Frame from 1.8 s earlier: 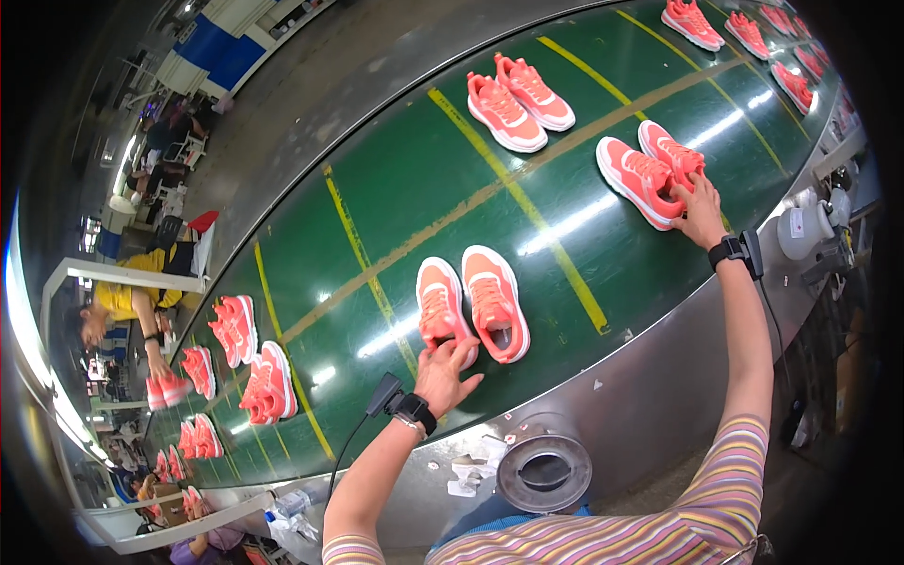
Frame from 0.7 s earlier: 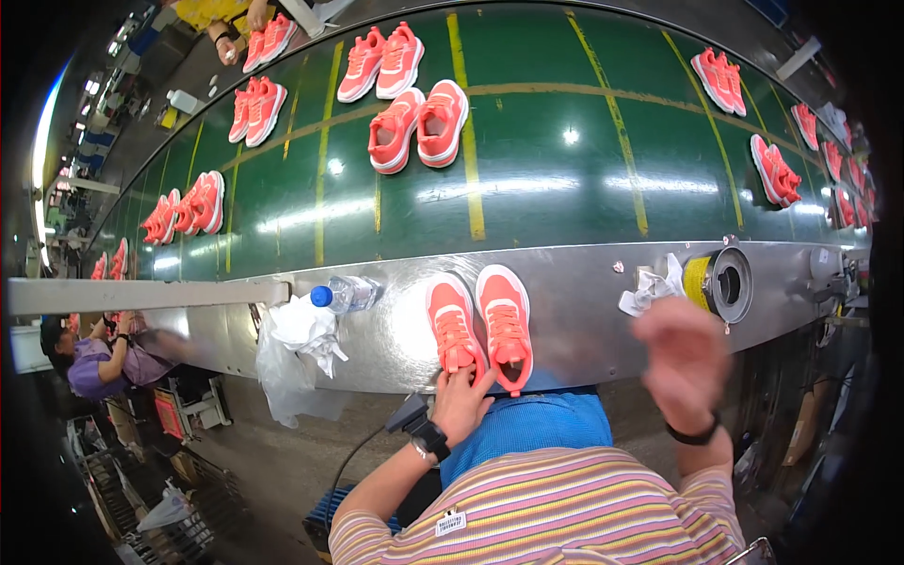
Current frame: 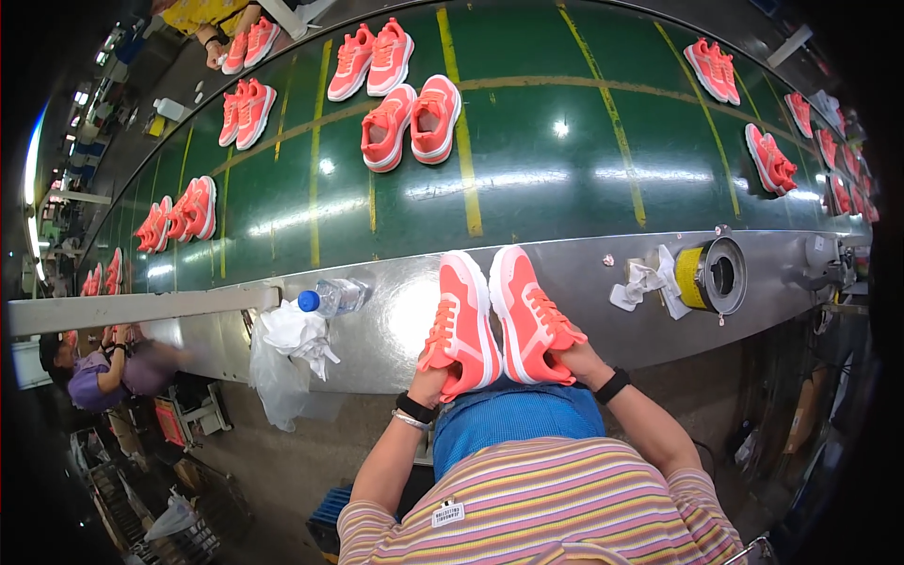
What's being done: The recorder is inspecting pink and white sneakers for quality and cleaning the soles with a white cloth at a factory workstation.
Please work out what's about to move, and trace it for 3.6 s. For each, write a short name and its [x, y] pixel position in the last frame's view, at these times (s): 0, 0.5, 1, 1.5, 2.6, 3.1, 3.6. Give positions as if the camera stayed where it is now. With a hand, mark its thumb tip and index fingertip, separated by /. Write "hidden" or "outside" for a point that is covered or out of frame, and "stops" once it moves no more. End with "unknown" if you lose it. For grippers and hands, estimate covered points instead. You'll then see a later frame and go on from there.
pink and white sneaker: [463, 325] [462, 323] [443, 325] [433, 328] [442, 326] [436, 327] [415, 301]
pink and white sneaker: [530, 316] [534, 318] [534, 317] [528, 319] [495, 305] [501, 311] [509, 279]
left hand: [449, 344]/[453, 334] [448, 348]/[449, 337] [438, 352]/[425, 316] [429, 353]/[403, 313] [438, 347]/[415, 314] [417, 329]/[414, 312] [382, 286]/[413, 286]
right hand: [542, 342]/[538, 318] [546, 342]/[540, 324] [545, 342]/[550, 300] [534, 350]/[554, 301] [505, 348]/[532, 284] [512, 310]/[517, 287] [539, 255]/[511, 261]

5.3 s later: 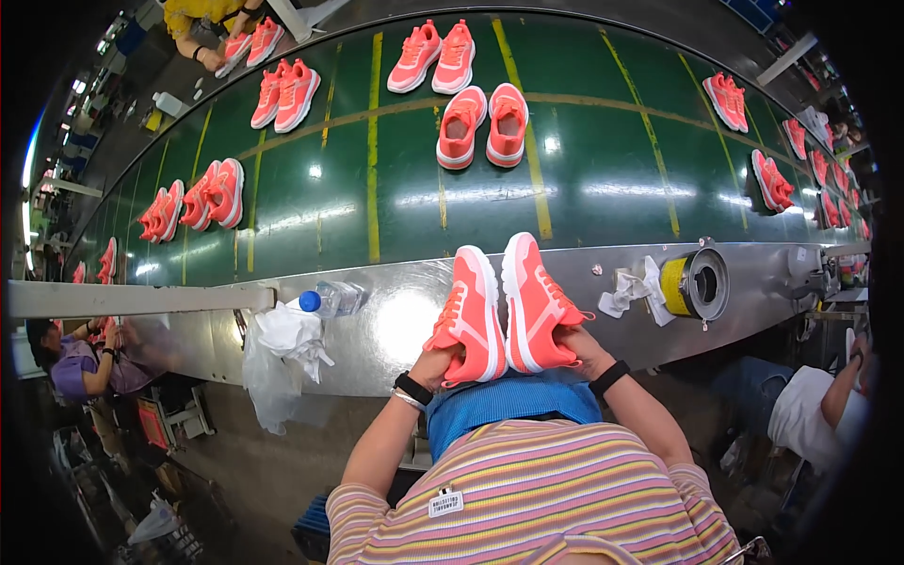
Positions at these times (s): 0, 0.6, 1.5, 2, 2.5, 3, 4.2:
pink and white sneaker: [472, 316] [465, 316] [448, 316] [451, 311] [453, 308] [445, 321] [435, 332]
pink and white sneaker: [535, 304] [530, 307] [529, 312] [515, 307] [497, 309] stops
small white cloth: [621, 294] [621, 294] [621, 294] [621, 294] [621, 294] [598, 298] [458, 285]
left hand: [462, 344]/[466, 331] [453, 338]/[457, 324] [434, 344]/[439, 322] [446, 339]/[437, 304] [428, 338]/[415, 301] [451, 320]/[421, 270] [443, 346]/[416, 290]
right hand: [546, 331]/[537, 313] [540, 336]/[533, 316] [541, 328]/[533, 304] [519, 333]/[523, 303] [573, 323]/[582, 310] [599, 304]/[604, 299] [442, 280]/[443, 279]

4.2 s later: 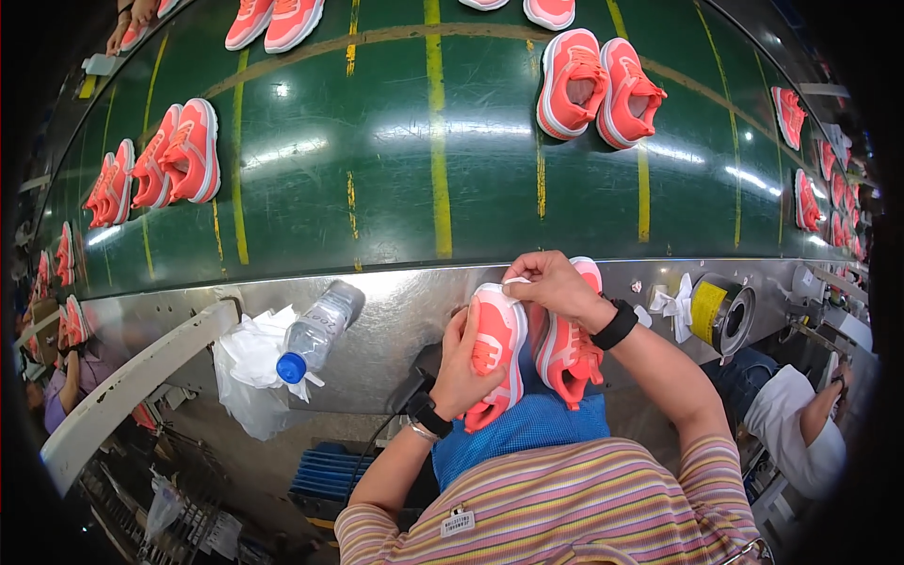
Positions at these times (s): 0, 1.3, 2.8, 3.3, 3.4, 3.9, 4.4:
pink and white sneaker: [493, 353] [491, 354] [503, 334] [521, 368] [520, 368] [483, 311] [592, 329]
pink and white sneaker: [571, 339] [571, 339] [548, 322] [569, 349] [567, 350] [558, 325] [642, 315]
small white cloth: [514, 285] [513, 286] [634, 299] stops
left hand: [500, 368]/[471, 300] [501, 371]/[471, 304] [508, 352]/[465, 296] [522, 383]/[487, 312] [521, 384]/[487, 314] [476, 300]/[446, 276] [474, 261]/[463, 245]
right hand: [507, 289]/[507, 286] [507, 295]/[507, 292] [546, 371]/[558, 329] [550, 368]/[600, 330] [550, 369]/[598, 332] [550, 375]/[566, 347] [595, 359]/[598, 315]

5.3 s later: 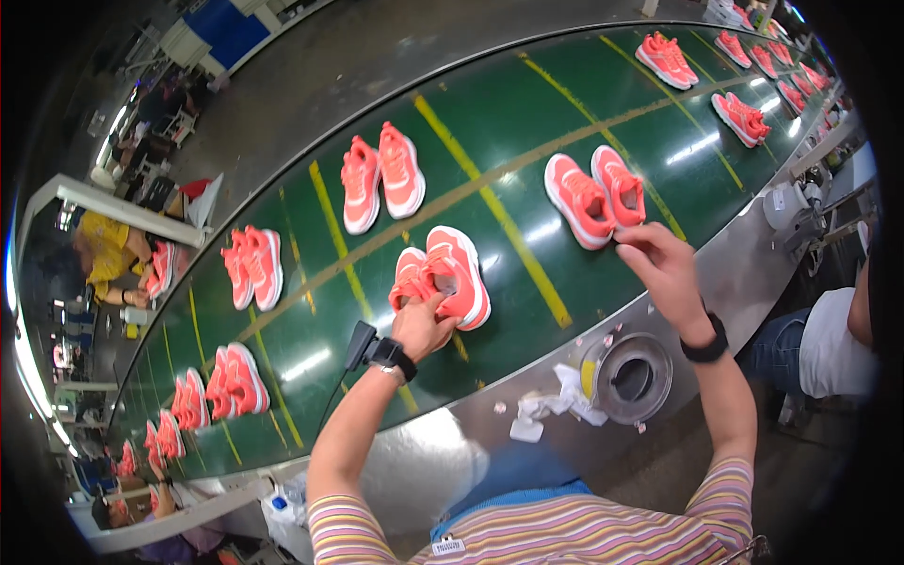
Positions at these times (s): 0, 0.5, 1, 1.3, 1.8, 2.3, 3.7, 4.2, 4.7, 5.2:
pink and white sneaker: [414, 285] [376, 466] [394, 465] [404, 474] [396, 486] [383, 494] [382, 477] [345, 475] [341, 490] [341, 490]
pink and white sneaker: [458, 277] [408, 462] [420, 457] [431, 472] [442, 478] [439, 486] [417, 472] [399, 481] stops
small white cloth: [533, 407] [533, 407] [533, 407] [533, 407] [533, 407] [533, 407] [533, 407] [533, 407] [501, 418] [504, 417]
left hand: [457, 322]/[442, 302] [426, 511]/[414, 493] [398, 497]/[384, 475] [394, 498]/[394, 487] [388, 512]/[381, 488] [377, 514]/[347, 489] [348, 484]/[361, 474] [369, 496]/[346, 470] [398, 491]/[378, 465] [398, 495]/[375, 470]
right hand: [621, 259]/[622, 238] outside [435, 487]/[442, 453] [445, 489]/[441, 467] [455, 493]/[452, 464] [453, 498]/[454, 466] [429, 466]/[430, 456] [422, 470]/[418, 460] [507, 438]/[516, 423] [506, 427]/[505, 419]

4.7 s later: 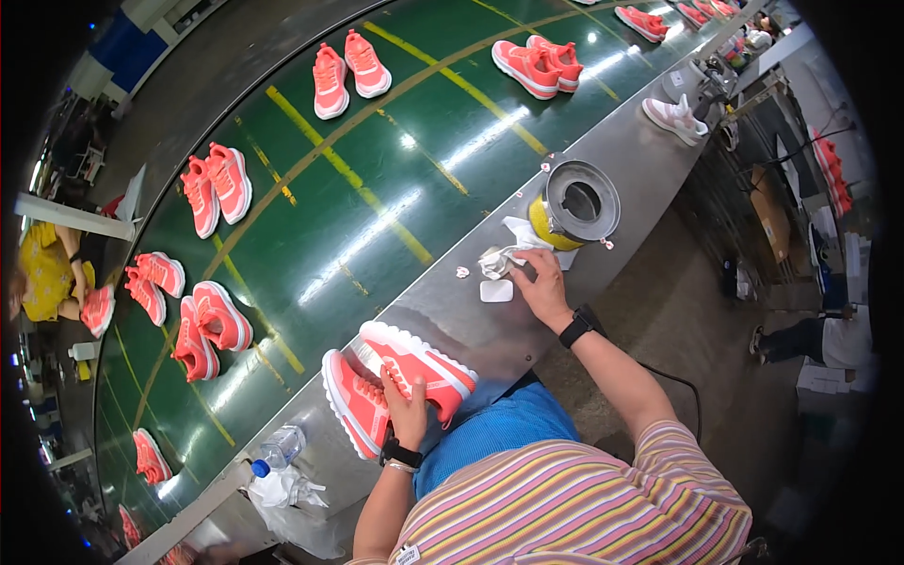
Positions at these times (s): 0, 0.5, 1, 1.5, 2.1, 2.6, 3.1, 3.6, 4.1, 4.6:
small white cloth: [497, 261] [484, 261] [413, 371] [369, 354] [361, 355] [365, 353] [361, 343] [371, 349] [378, 349] [384, 350]
left hand: [420, 378]/[386, 364] [422, 380]/[386, 368] [423, 381]/[386, 369] [428, 381]/[384, 368] [428, 384]/[385, 372] [432, 382]/[383, 373] [433, 384]/[382, 375] stops
right hand: [511, 276]/[515, 256] [508, 261]/[505, 253] [443, 368]/[435, 360] [394, 336]/[393, 336] [400, 339]/[400, 337] [396, 337]/[398, 334] [384, 335]/[385, 329] [394, 341]/[394, 337] stops

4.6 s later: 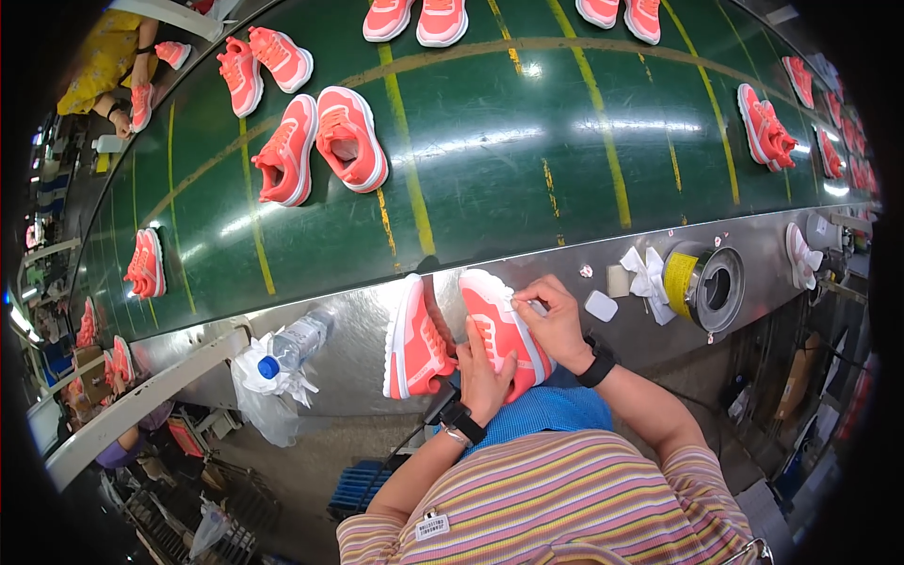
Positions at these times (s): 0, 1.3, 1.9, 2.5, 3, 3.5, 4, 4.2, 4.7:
pink and white sneaker: [415, 338] [415, 338] [416, 332] [417, 322] [427, 328] [429, 339] [381, 343] [365, 364] [365, 364]
pink and white sneaker: [504, 331] [520, 341] [494, 339] [505, 325] [499, 311] [520, 317] [503, 343] [488, 368] [459, 361]
small white cloth: [525, 307] [529, 313] [587, 291] [587, 291] [587, 291] [587, 291] [587, 291] [587, 291] [582, 284]
left hand: [512, 357]/[465, 320] [520, 363]/[487, 319] [397, 355]/[376, 332] [377, 321]/[411, 305] [392, 322]/[437, 313] [397, 332]/[445, 325] [358, 348]/[380, 331] [360, 378]/[329, 352] [474, 356]/[443, 322]
right hand: [516, 298]/[518, 295] [536, 302]/[539, 301] [538, 351]/[548, 315] [550, 308]/[508, 293] [539, 300]/[494, 293] [550, 313]/[503, 304] [548, 321]/[490, 325] [516, 342]/[482, 352] [571, 283]/[584, 275]

